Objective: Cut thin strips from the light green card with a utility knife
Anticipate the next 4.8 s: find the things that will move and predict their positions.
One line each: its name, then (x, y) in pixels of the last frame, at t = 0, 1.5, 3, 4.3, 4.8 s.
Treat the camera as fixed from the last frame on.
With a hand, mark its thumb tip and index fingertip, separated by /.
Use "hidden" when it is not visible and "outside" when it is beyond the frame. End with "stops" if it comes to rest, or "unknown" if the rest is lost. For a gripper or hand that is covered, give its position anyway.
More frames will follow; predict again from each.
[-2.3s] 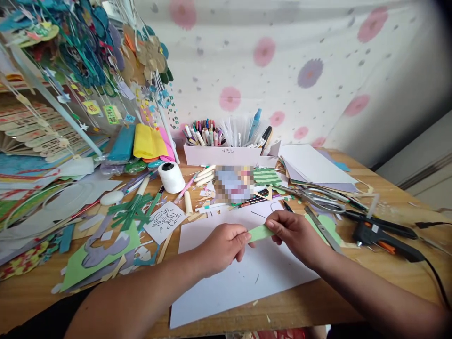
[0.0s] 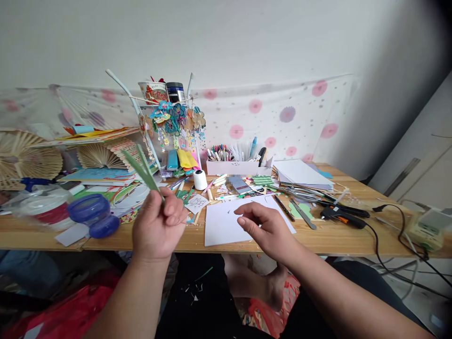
bunch of light green card strips: (143, 172) (231, 207) (229, 207) (245, 222) (240, 214)
left hand: (167, 195)/(174, 195) (232, 217)/(230, 232) (237, 220)/(233, 225) (242, 224)/(244, 240) (241, 224)/(244, 239)
right hand: (238, 218)/(236, 218) (246, 230)/(234, 215) (246, 230)/(236, 216) (238, 220)/(244, 227) (243, 215)/(241, 194)

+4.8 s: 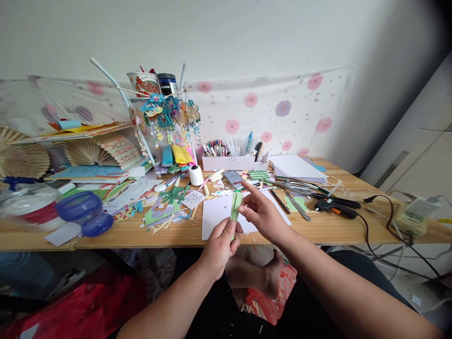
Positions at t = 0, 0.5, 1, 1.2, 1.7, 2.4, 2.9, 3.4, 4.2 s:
bunch of light green card strips: (235, 207) (237, 214) (232, 218) (233, 216) (245, 213) (250, 209) (248, 208) stops
left hand: (236, 218)/(239, 232) (238, 220)/(242, 235) (231, 215)/(237, 229) (234, 217)/(235, 231) (245, 215)/(246, 228) (249, 203)/(249, 217) (249, 208)/(245, 212) (242, 202)/(239, 206) (242, 204)/(237, 210)
right hand: (238, 208)/(236, 188) (237, 212)/(231, 195) (237, 215)/(230, 198) (237, 217)/(230, 204) (246, 214)/(238, 207) (253, 205)/(252, 210) (253, 202)/(250, 205) (252, 198)/(251, 201) (256, 202)/(256, 205)

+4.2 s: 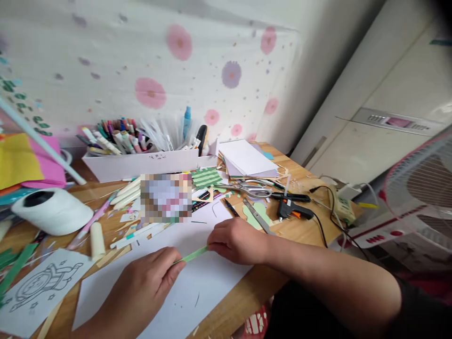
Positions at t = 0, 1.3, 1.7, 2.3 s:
bunch of light green card strips: (194, 254) (187, 249) stops
white power cord: hidden (361, 259) (341, 247) (423, 281)
left hand: (182, 261)/(175, 273) (159, 259)/(161, 250) (163, 262)/(165, 254) (163, 258)/(165, 254)
right hand: (208, 251)/(209, 253) (357, 230)/(362, 227) (338, 227)/(337, 226) (441, 218)/(432, 217)

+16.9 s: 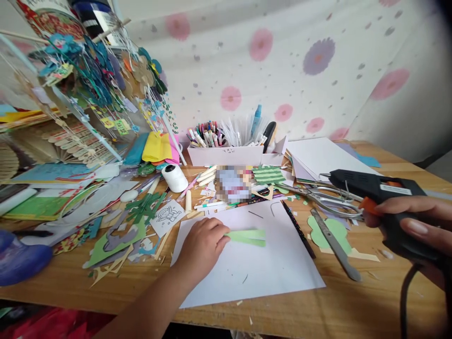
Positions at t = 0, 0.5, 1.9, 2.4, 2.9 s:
light green card strip: hidden (155, 189) (135, 182) (180, 185) (204, 194)
black hot glue gun: (385, 202) (375, 203) (389, 203) (402, 220) (411, 233)
left hand: (225, 235)/(229, 235) (172, 211)/(176, 207) (164, 209)/(162, 205) (189, 207)/(188, 201) (204, 210)/(206, 207)

